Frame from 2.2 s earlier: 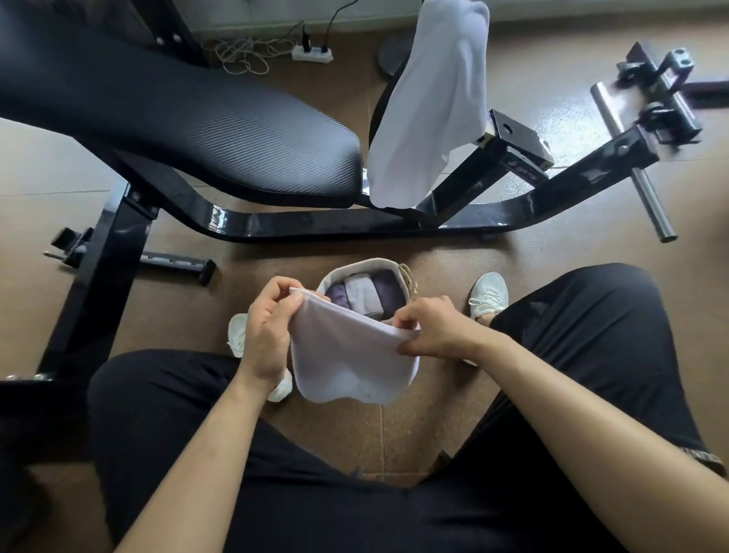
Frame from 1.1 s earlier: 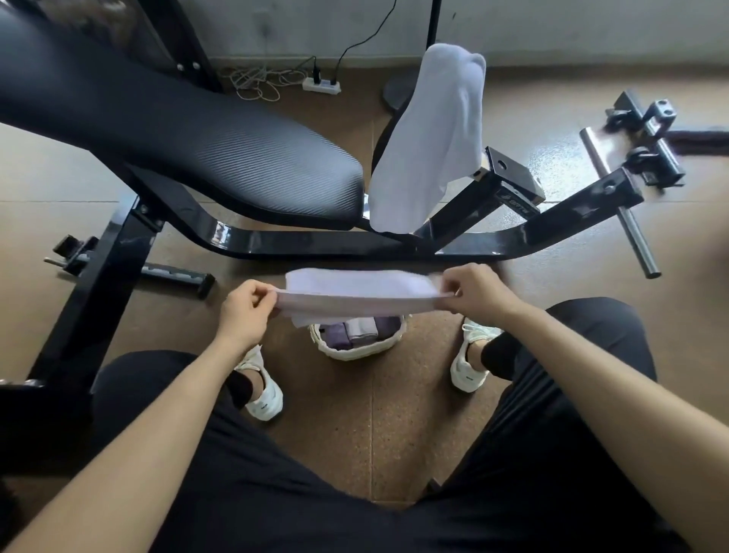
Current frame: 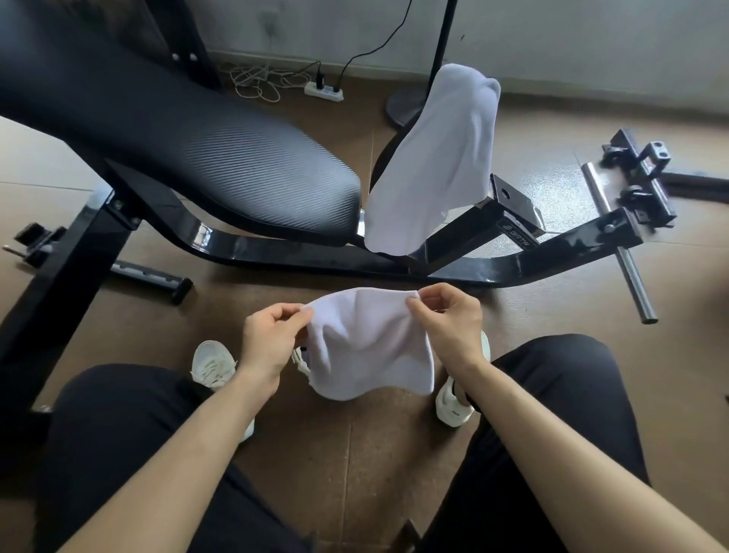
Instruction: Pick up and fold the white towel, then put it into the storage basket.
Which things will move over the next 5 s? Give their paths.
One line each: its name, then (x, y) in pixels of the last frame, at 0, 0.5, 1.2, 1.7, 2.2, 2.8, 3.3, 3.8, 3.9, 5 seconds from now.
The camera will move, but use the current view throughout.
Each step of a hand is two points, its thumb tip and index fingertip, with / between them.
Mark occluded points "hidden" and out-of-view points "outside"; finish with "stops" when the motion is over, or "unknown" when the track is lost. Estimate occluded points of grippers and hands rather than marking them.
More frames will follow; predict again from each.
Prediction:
white towel: (368, 344) (356, 330) (348, 347) (349, 333) (365, 347) (349, 346) (314, 339) (328, 334) (331, 336) (350, 340)
left hand: (307, 312)/(309, 312) (348, 321)/(350, 314) (339, 333)/(343, 320) (311, 315)/(313, 304) (349, 352)/(346, 315) (342, 319)/(345, 310) (250, 283)/(257, 289) (238, 304)/(239, 320) (244, 304)/(247, 319) (353, 347)/(345, 321)
right hand: (412, 295)/(416, 301) (366, 322)/(367, 315) (378, 337)/(390, 289) (383, 309)/(385, 304) (371, 324)/(372, 315) (367, 359)/(365, 352) (392, 372)/(390, 368) (410, 314)/(408, 317) (413, 309)/(414, 313) (360, 337)/(354, 316)

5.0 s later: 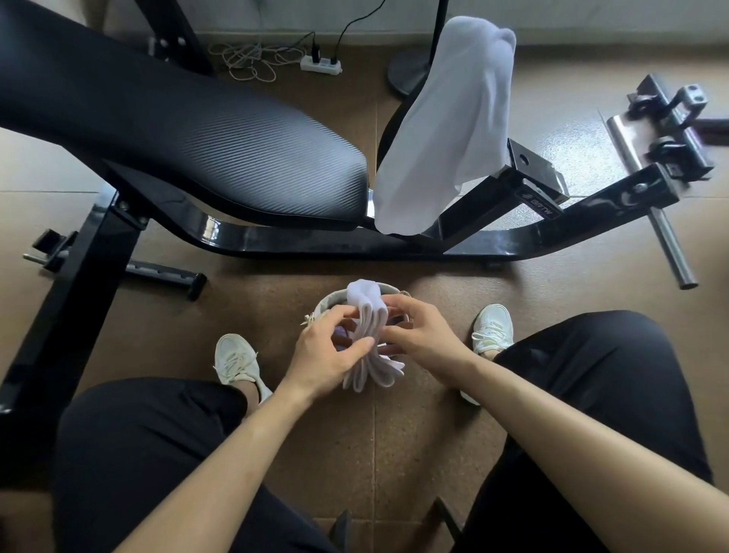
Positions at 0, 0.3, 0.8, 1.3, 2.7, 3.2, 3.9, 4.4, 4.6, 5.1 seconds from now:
white towel: (367, 331) (358, 326) (348, 310) (353, 316) (364, 303) (370, 301) (370, 304) (349, 347) (356, 364) (360, 354)
left hand: (370, 338)/(360, 312) (356, 318)/(337, 303) (303, 289)/(313, 283) (312, 286)/(310, 282) (350, 320)/(335, 267) (366, 325)/(336, 258) (375, 316)/(348, 280) (347, 339)/(329, 313) (352, 361)/(346, 341) (353, 352)/(348, 345)
right hand: (377, 328)/(370, 305) (383, 335)/(359, 303) (378, 326)/(388, 263) (382, 338)/(371, 280) (389, 320)/(383, 266) (370, 325)/(400, 253) (366, 326)/(394, 286) (369, 362)/(356, 325) (361, 381)/(357, 330) (362, 376)/(361, 328)

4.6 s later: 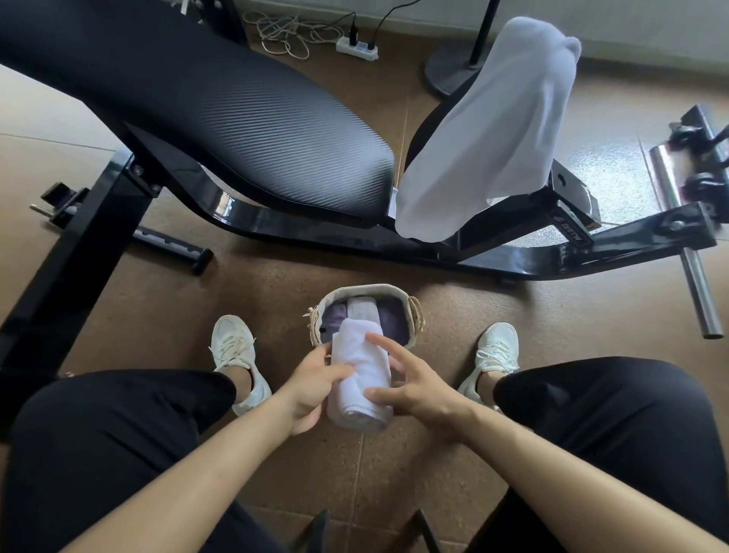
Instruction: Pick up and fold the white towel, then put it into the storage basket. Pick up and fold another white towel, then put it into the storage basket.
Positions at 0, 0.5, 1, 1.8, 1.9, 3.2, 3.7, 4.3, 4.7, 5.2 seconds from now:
white towel: (360, 374) (364, 361) (352, 313) (340, 323) stops
white towel: (492, 128) (492, 128) (492, 128) (492, 128) (492, 128) (492, 128) (498, 115) (499, 155) (433, 273) (391, 427)
left hand: (356, 369)/(351, 347) (357, 358)/(352, 349) (319, 325)/(309, 305) (325, 338)/(311, 306) (324, 338)/(310, 307) (370, 272)/(378, 270) (450, 207)/(445, 164) (433, 225)/(435, 195) (401, 291)/(391, 257) (377, 385)/(364, 370)
right hand: (364, 394)/(365, 338) (364, 385)/(368, 332) (350, 328)/(357, 293) (340, 346)/(330, 312) (336, 346)/(329, 312) (444, 226)/(449, 233) (528, 158)/(557, 148) (538, 191)/(554, 159) (466, 285)/(467, 238) (387, 358)/(392, 358)

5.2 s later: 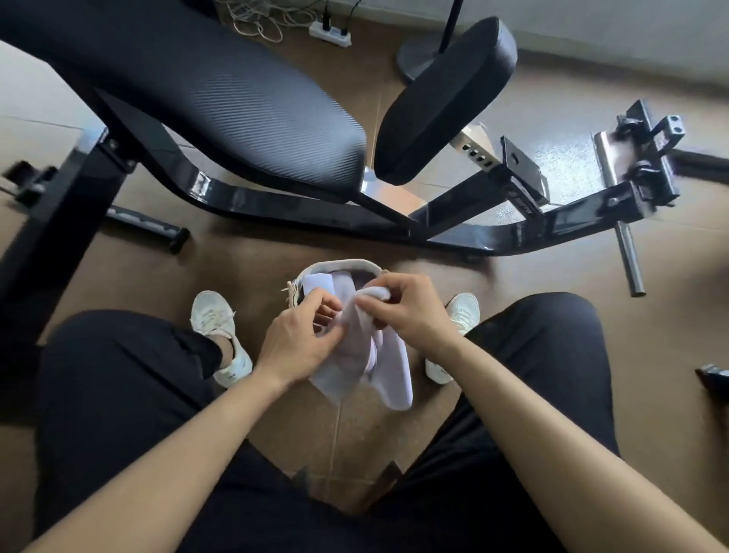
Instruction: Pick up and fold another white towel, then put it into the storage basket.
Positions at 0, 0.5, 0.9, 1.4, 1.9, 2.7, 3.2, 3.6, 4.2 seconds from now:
white towel: (362, 348) (348, 327) (360, 349) (332, 347) (311, 329) (338, 353) (337, 339) (363, 316) (371, 312)
left hand: (351, 321)/(340, 312) (369, 335)/(365, 316) (354, 319)/(359, 321) (322, 315)/(323, 332) (239, 268)/(266, 278) (333, 322)/(338, 333) (310, 322)/(316, 311) (312, 326)/(317, 314) (304, 326)/(305, 322)
right hand: (358, 299)/(363, 300) (362, 308)/(361, 302) (358, 298)/(370, 311) (384, 330)/(372, 303) (372, 354)/(377, 353) (343, 340)/(338, 316) (362, 311)/(367, 316) (398, 277)/(398, 281) (453, 260)/(451, 266)

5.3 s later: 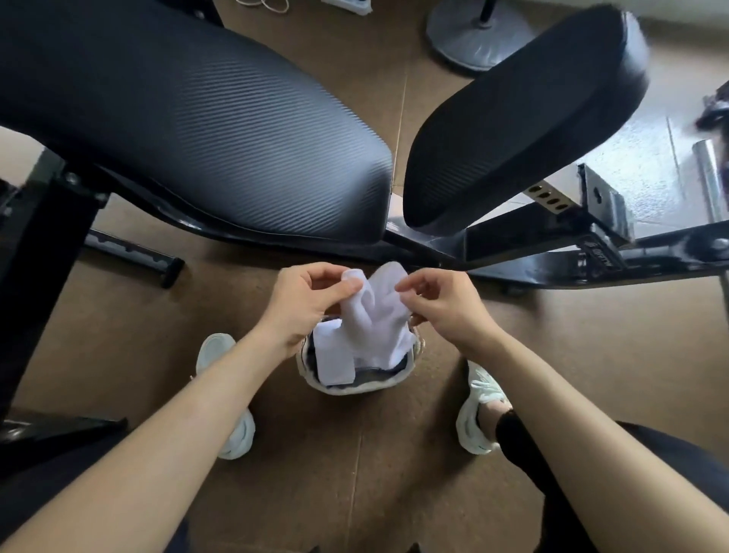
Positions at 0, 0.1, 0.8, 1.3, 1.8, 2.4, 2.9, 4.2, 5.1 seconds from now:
white towel: (378, 316) (375, 306) (383, 305) (376, 308) (369, 303) (344, 278) (352, 292) (368, 280) (373, 296)
left hand: (354, 283)/(355, 275) (361, 270)/(362, 262) (373, 278)/(380, 267) (372, 280)/(381, 267) (355, 268)/(363, 261) (270, 237)/(276, 232) (267, 241)/(273, 235) (271, 251)/(276, 250) (368, 290)/(373, 277)
right hand: (406, 294)/(399, 290) (406, 294)/(391, 277) (394, 294)/(387, 287) (384, 278)/(385, 277) (376, 296)/(379, 291) (433, 291)/(430, 274) (441, 287)/(453, 288) (463, 249)/(466, 257) (382, 289)/(377, 280)

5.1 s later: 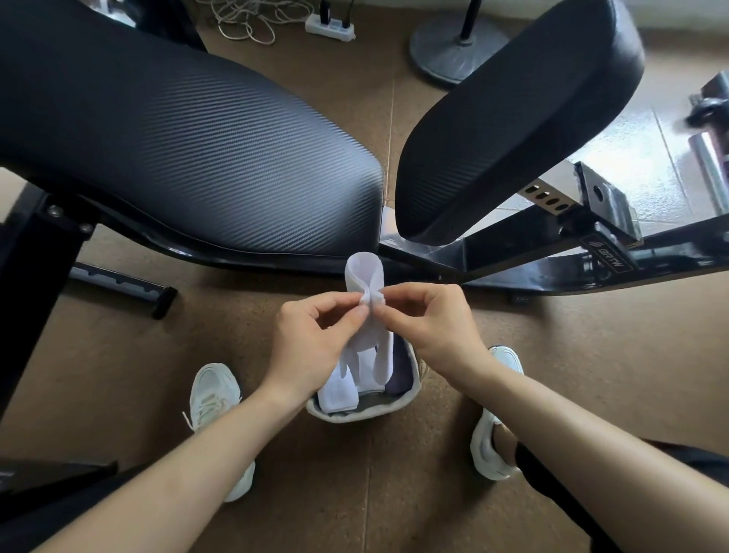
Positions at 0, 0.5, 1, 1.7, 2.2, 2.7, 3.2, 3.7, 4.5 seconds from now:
white towel: (367, 314) (373, 316) (377, 315) (366, 311) (366, 344) (406, 320) (426, 307) (391, 310) (363, 330)
left hand: (360, 307)/(365, 293) (337, 301)/(338, 261) (348, 327)/(340, 298) (350, 299)/(350, 287) (350, 295)/(359, 282) (385, 356)/(387, 328) (354, 344)/(344, 342) (311, 296)/(303, 295) (355, 306)/(350, 291)
right hand: (376, 304)/(370, 295) (388, 304)/(387, 297) (407, 290)/(406, 285) (407, 311)/(396, 281) (375, 328)/(355, 305) (427, 294)/(407, 269) (509, 257)/(499, 225) (472, 294)/(467, 257) (361, 354)/(357, 289)

